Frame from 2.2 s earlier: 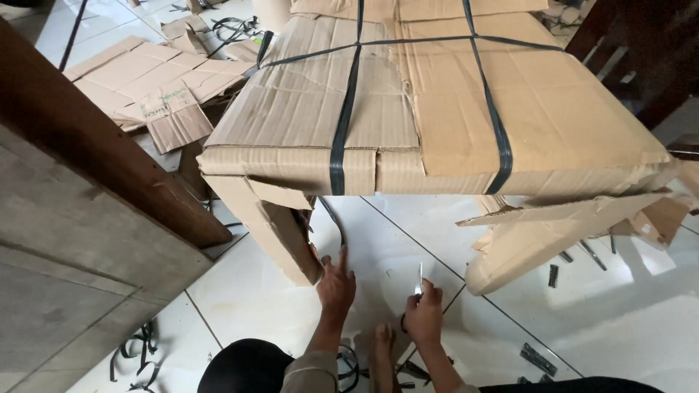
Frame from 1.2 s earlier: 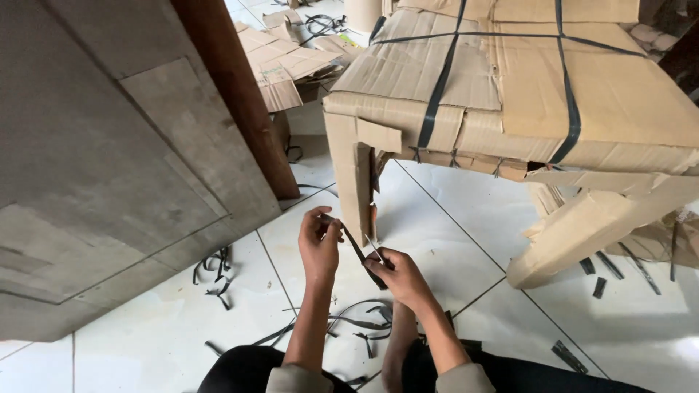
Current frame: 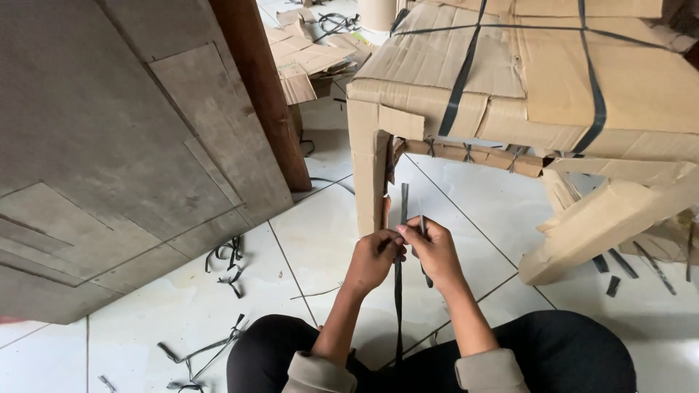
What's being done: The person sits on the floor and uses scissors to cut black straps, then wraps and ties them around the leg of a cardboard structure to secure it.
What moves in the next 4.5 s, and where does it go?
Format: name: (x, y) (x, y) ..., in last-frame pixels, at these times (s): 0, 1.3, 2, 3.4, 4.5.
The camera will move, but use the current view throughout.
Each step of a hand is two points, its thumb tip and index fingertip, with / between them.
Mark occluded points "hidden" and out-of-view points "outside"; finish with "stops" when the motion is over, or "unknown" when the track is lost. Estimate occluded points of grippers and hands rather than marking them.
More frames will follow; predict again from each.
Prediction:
black-handled scissors: (424, 240) (419, 242) (386, 277) (381, 261) (376, 262)
short black strap: (400, 246) (404, 221) (402, 225) (399, 237) (388, 241)
left hand: (397, 242)/(406, 245) (378, 237)/(383, 235) (357, 237)/(363, 240) (364, 249)/(364, 249) (363, 250)/(366, 249)
right hand: (402, 228)/(401, 231) (414, 251)/(411, 251) (391, 277)/(373, 268) (371, 270)/(368, 265) (366, 269)/(365, 266)

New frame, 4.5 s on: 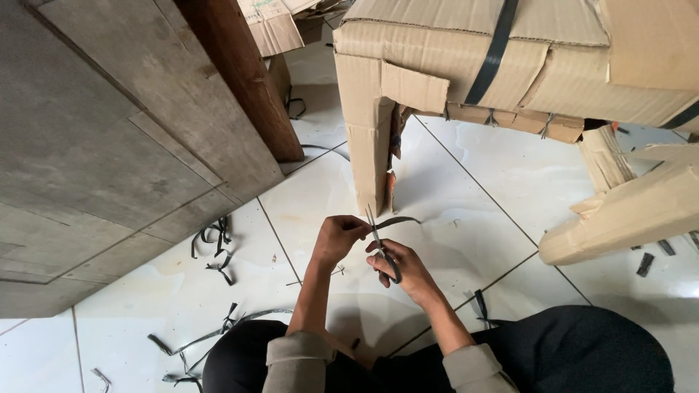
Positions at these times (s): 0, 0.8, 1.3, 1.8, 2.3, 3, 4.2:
black-handled scissors: (381, 249) (391, 270) (372, 271) stops
short black strap: (394, 221) (398, 218) (398, 218) (398, 218) (395, 258) (395, 256) (395, 270)
black strap offcut: hidden (300, 282) (312, 265) stops
cardboard-wrapped chair: (557, 46) (557, 46) (557, 46) (574, 46) (594, 50) (610, 59) (631, 51)
left hand: (366, 233)/(369, 231) (358, 253)/(361, 249) (379, 200)/(344, 164) (398, 180)/(372, 155) (412, 179)/(382, 149) (410, 209)/(394, 179) (402, 213)/(386, 188)
right hand: (369, 258)/(368, 252) (386, 287)/(401, 259) (412, 238)/(403, 220) (405, 241)/(400, 221) (384, 217)/(401, 189) (388, 217)/(420, 189) (411, 245)/(416, 243)

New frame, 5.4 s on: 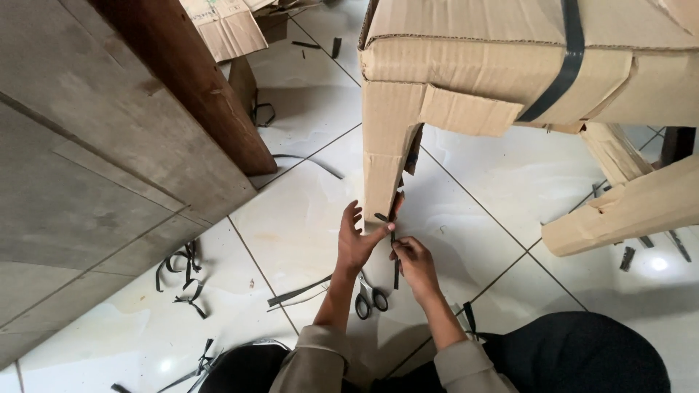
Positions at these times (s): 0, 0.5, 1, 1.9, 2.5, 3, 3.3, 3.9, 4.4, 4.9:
short black strap: (394, 247) (364, 237) (386, 227) (397, 286) hidden hidden hidden hidden hidden (402, 314)
long black strap: (309, 159) (309, 159) (309, 159) (309, 159) (309, 159) (309, 159) (309, 159) (333, 184) (307, 173) (284, 208)
small grey wooden stool: (241, 85) (241, 85) (241, 85) (241, 85) (241, 85) (241, 85) (241, 85) (245, 80) (248, 76) (255, 77)
left hand: (396, 223)/(357, 201) (360, 227)/(365, 233) (357, 218)/(359, 217) (361, 247)/(361, 231) (316, 238)/(319, 233) (329, 223)/(332, 218) (314, 224)/(313, 223) (298, 204)/(298, 207) (296, 208)/(296, 207) (300, 219)/(290, 215)
right hand: (398, 245)/(391, 247) (382, 255)/(377, 259) (424, 230)/(418, 234) (392, 259)/(394, 257) (320, 193)/(325, 180) (343, 269)/(339, 255) (336, 232)/(329, 223) (306, 173)/(309, 171) (333, 186)/(333, 193) (322, 314)/(330, 318)

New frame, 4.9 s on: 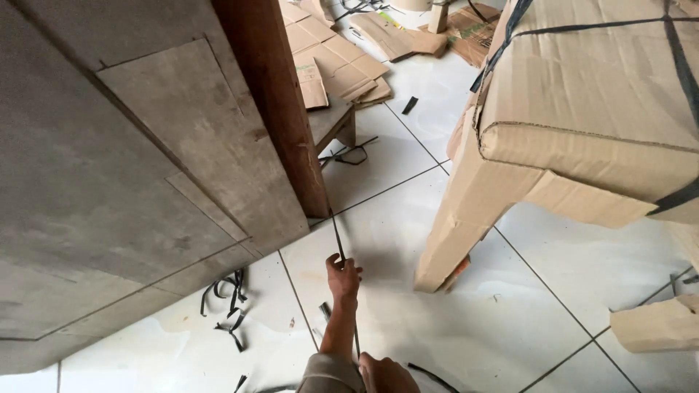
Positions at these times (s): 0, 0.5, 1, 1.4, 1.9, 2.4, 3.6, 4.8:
long black strap: (341, 251) (384, 265) (381, 273) (430, 297) (409, 296) (374, 281) (378, 302) (369, 355)
small grey wooden stool: (332, 123) (339, 150) (346, 151) stops
left hand: (350, 262)/(340, 255) (411, 301)/(409, 308) (435, 345)/(439, 356) (426, 327)/(426, 320) (405, 289)/(407, 281) (297, 269)/(299, 268) (403, 302)/(405, 305) (436, 314)/(431, 310)
right hand: (361, 367)/(368, 372) (435, 310)/(423, 305) (404, 293)/(395, 295) (498, 331)/(498, 333) (453, 320)/(444, 311) (569, 285)/(560, 281) (496, 267)/(495, 263) (450, 285)/(453, 280)

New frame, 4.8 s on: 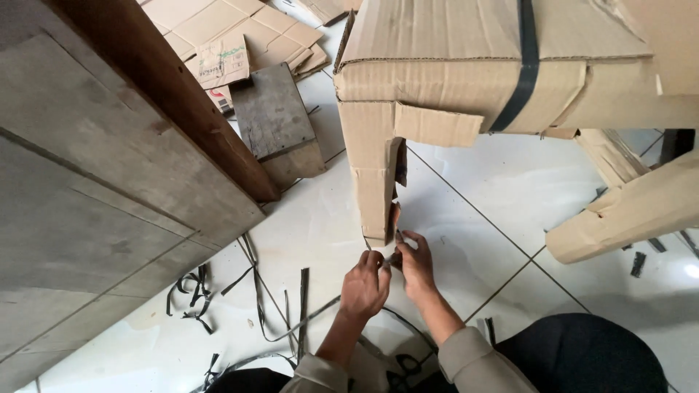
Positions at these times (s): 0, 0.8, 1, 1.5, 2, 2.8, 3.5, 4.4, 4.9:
black-handled scissors: (398, 369) (398, 369) (390, 365) (396, 317) (424, 330) (429, 322) (416, 314) stops
long black strap: (317, 313) (301, 352) (295, 355) (287, 358) (289, 355) (290, 355) (292, 354) (292, 341) (283, 361)
left hand: (385, 266)/(383, 264) (387, 282)/(385, 287) (385, 281)/(386, 292) (373, 280)/(377, 288) (383, 280)/(382, 282) (390, 282)/(387, 286) stops
right hand: (399, 238)/(404, 234) (399, 310)/(403, 299) (387, 365)/(393, 345) (404, 323)/(397, 309) (441, 318)/(424, 322) (434, 341)/(425, 325) (419, 327)/(408, 313) (412, 329)/(402, 311) (408, 329)/(400, 309)

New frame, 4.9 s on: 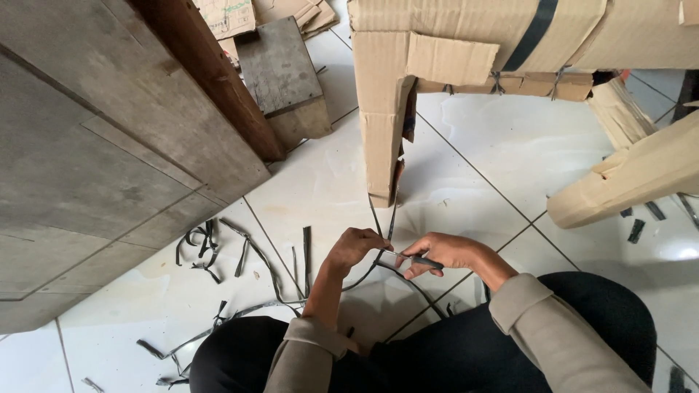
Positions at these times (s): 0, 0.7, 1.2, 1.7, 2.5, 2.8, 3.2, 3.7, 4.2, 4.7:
black-handled scissors: (413, 258) (416, 271) (409, 280) stops
black strap piece: hidden (409, 221) (385, 248) (377, 248) (406, 239) (394, 241) (388, 238) (383, 235) (391, 218) (387, 238)
left hand: (391, 243)/(389, 247) (393, 264)/(391, 268) (377, 229)/(381, 238) (388, 209)/(387, 219) (407, 229)/(403, 217) (396, 223)/(400, 224) (391, 223)/(389, 222) (390, 214)/(387, 216) (398, 214)/(395, 214) (394, 209)/(392, 213)
right hand: (406, 280)/(398, 264) (424, 280)/(420, 262) (393, 257)/(388, 260) (384, 235)/(391, 231) (404, 207)/(403, 208) (409, 203)/(404, 210) (394, 210)/(396, 207) stops

